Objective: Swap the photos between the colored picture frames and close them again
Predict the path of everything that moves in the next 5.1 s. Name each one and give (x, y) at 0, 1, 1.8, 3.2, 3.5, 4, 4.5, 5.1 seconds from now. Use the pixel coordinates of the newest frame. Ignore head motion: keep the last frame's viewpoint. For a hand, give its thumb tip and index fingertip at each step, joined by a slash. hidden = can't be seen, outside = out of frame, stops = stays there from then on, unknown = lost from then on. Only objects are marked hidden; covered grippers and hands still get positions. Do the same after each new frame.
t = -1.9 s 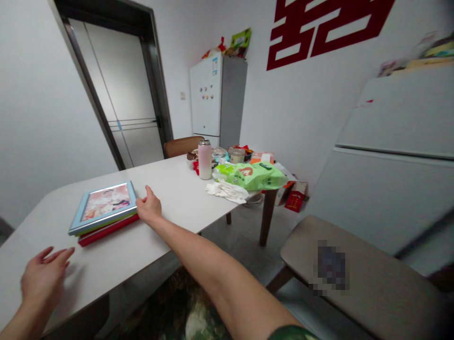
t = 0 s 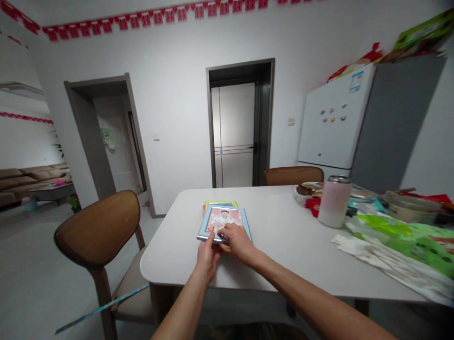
light blue picture frame: (224, 223) (240, 280) (238, 282) (235, 282) (236, 283) (237, 285) (236, 282) (235, 290)
brown backing board of the blue frame: hidden (240, 284) (237, 284) (231, 284) (232, 284) (234, 279) (183, 270) (165, 284)
pink portrait photo with cream back: (224, 221) hidden hidden hidden hidden hidden (238, 275) (242, 272)
left hand: (215, 232)/(218, 234) (275, 315)/(281, 305) (218, 282)/(214, 261) (215, 281)/(213, 258) (215, 281)/(214, 257) (220, 273)/(220, 259) (174, 258)/(174, 266) (251, 298)/(239, 262)
right hand: (223, 245)/(219, 238) (266, 275)/(259, 260) (250, 260)/(244, 259) (231, 277)/(226, 273) (241, 304)/(238, 300) (244, 277)/(235, 266) (254, 262)/(253, 250) (264, 259)/(262, 240)

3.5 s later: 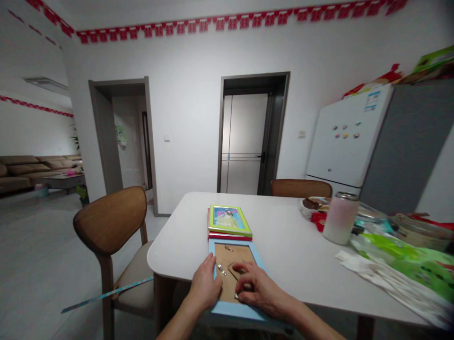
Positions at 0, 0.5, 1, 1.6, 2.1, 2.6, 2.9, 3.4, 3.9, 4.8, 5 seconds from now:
light blue picture frame: (240, 276) (245, 275) (241, 274) (244, 274) (248, 276) (244, 277) (245, 278) (246, 286) (246, 286) (244, 276) (245, 275)
brown backing board of the blue frame: (238, 274) (240, 270) (191, 261) (181, 265) stops
pink portrait photo with cream back: hidden hidden (239, 274) (243, 272) (227, 245) (210, 269) (210, 269) (211, 262) (239, 261) (243, 277) (243, 277)
left hand: (217, 276)/(217, 255) (222, 269)/(223, 257) (180, 251)/(179, 259) (252, 294)/(242, 261) (227, 275)/(230, 252) (191, 291)/(186, 273) (192, 296)/(192, 274) (211, 286)/(218, 270) (227, 267)/(225, 257) (241, 329)/(243, 293) (217, 326)/(224, 284)
right hand: (241, 299)/(239, 295) (246, 276)/(237, 265) (256, 263)/(255, 253) (266, 261)/(265, 244) (264, 264)/(263, 250) (267, 268)/(265, 260) (266, 267)/(265, 259) (245, 270)/(239, 259) (253, 257)/(245, 246) (253, 262)/(253, 265) (251, 260)/(250, 258)

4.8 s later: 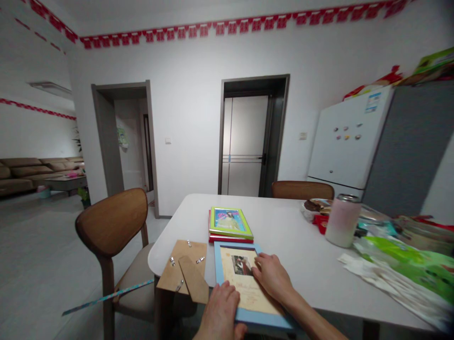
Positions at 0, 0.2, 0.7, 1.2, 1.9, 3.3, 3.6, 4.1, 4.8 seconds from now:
brown backing board of the blue frame: (184, 268) (184, 268) (192, 263) (247, 278) (252, 277) (249, 277) (247, 272) (244, 272) (240, 276)
pink portrait photo with cream back: (245, 280) (244, 281) (303, 259) stops
left hand: (242, 334)/(245, 296) (218, 330)/(226, 287) (170, 286)/(176, 266) (240, 306)/(240, 284) (250, 330)/(243, 295) (249, 329)/(243, 302) (247, 331)/(241, 296) (246, 333)/(239, 303) (246, 333)/(237, 292)
right hand: (255, 265)/(255, 269) (253, 263)/(251, 261) (194, 289)/(191, 264) (271, 302)/(257, 286) (266, 272)/(260, 274) (258, 309)/(252, 313) (238, 276)/(231, 276) (234, 281)/(226, 286) (235, 249)/(236, 252)

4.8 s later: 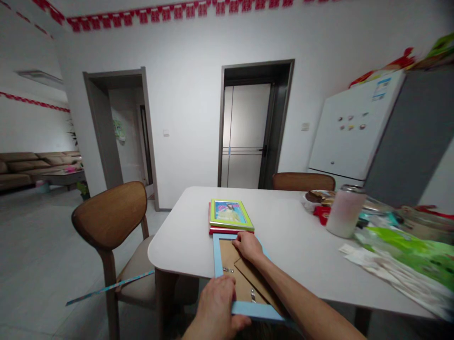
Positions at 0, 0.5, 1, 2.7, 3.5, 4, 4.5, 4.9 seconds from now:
light blue picture frame: (243, 270) (245, 272) (275, 259) (303, 252) stops
lime green picture frame: (230, 213) (230, 213) (230, 213) (228, 218) (250, 268) (242, 277) stops
brown backing board of the blue frame: (243, 271) (243, 272) (273, 256) hidden hidden hidden hidden hidden
brown backing board of the green frame: hidden hidden hidden hidden (254, 271) (245, 278) (244, 275) (240, 276)
left hand: (247, 325)/(238, 284) (252, 333)/(244, 294) (277, 308)/(273, 292) unknown

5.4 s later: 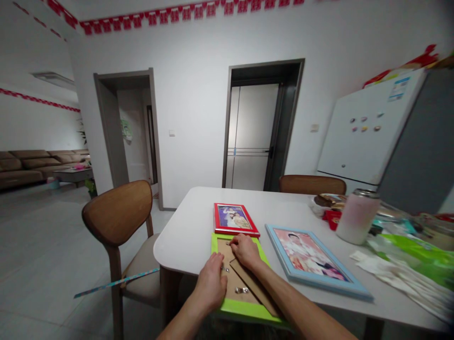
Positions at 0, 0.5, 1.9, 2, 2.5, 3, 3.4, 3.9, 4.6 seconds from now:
lime green picture frame: (243, 274) (245, 275) (248, 274) (247, 273) (251, 273) (252, 266) (250, 273) stops
brown backing board of the green frame: (241, 275) (244, 276) (204, 254) (195, 253) (196, 259) (188, 258) stops
blue photo of a woman in a yellow dress: hidden hidden (246, 273) (246, 273) (250, 273) (244, 252) (211, 264) (212, 265) (208, 232)
left hand: (222, 279)/(222, 256) (221, 277)/(224, 254) (192, 247)/(190, 235) (183, 247)/(182, 236) (192, 254)/(192, 238) (258, 278)/(263, 254) (191, 275)/(189, 254) (199, 291)/(200, 265) (198, 240)/(201, 233)
right hand: (234, 242)/(231, 244) (224, 261)/(225, 261) (258, 258)/(255, 249) (268, 265)/(266, 254) (276, 269)/(273, 251) (267, 257)/(267, 241) (274, 268)/(269, 259) (267, 267)/(264, 258) (243, 259)/(237, 253)

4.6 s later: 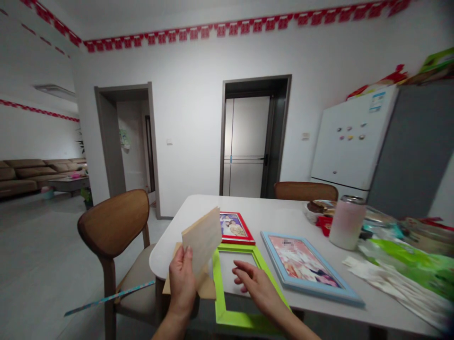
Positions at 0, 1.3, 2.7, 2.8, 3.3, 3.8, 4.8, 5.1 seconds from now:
brown backing board of the green frame: (193, 281) (189, 268) (243, 280) stops
blue photo of a woman in a yellow dress: (203, 241) (244, 281) hidden hidden hidden hidden hidden hidden
left hand: (193, 249)/(197, 242) (196, 307)/(201, 271) (249, 335)/(244, 301) outside/(243, 302) (247, 336)/(238, 290) (244, 336)/(241, 298) (244, 336)/(238, 300) (244, 335)/(237, 306)
right hand: (238, 268)/(232, 261) (249, 262)/(248, 258) (258, 293)/(252, 286) (259, 282)/(253, 276) (262, 276)/(262, 284) (231, 281)/(229, 284) (234, 248)/(236, 250) (237, 261)/(234, 264)

